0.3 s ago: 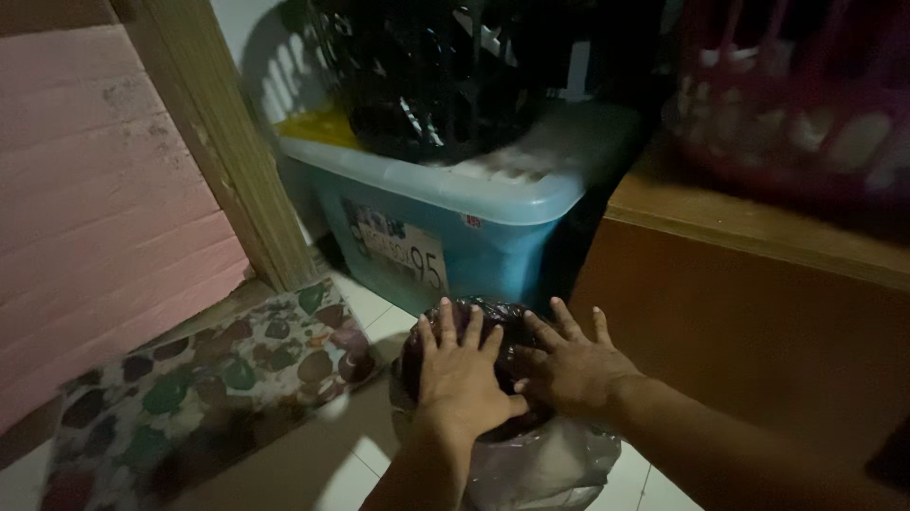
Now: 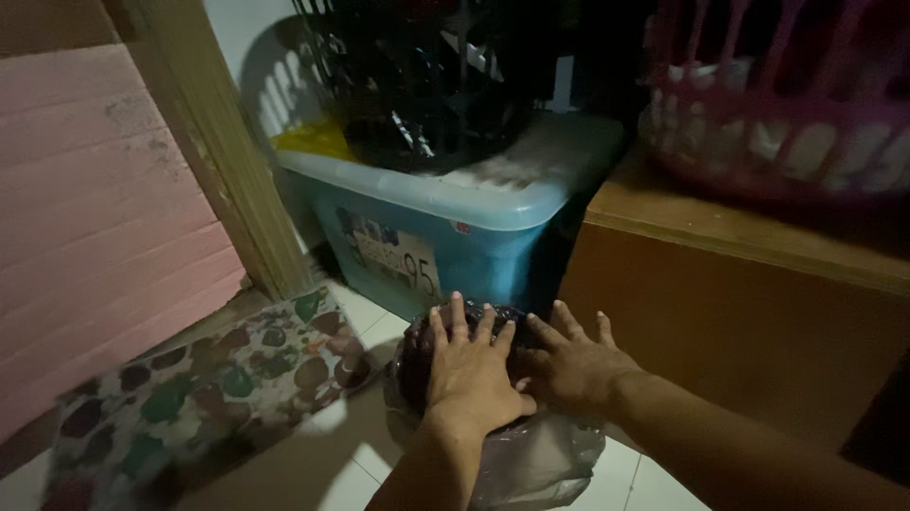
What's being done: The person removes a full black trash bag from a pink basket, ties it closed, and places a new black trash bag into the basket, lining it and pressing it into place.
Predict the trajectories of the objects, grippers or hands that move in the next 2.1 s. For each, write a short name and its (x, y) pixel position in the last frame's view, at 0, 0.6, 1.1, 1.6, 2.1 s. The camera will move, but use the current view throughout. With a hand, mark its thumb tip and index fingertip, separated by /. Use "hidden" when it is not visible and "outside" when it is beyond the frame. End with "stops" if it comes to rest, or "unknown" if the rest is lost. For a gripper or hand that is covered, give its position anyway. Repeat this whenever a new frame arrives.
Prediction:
left hand: (525, 404)/(506, 321) (536, 411)/(505, 311) (518, 399)/(467, 309) (586, 461)/(518, 329) outside/(578, 438)
right hand: (520, 402)/(513, 355) (507, 380)/(510, 320) (479, 373)/(484, 313) (528, 423)/(530, 341) outside/(594, 465)

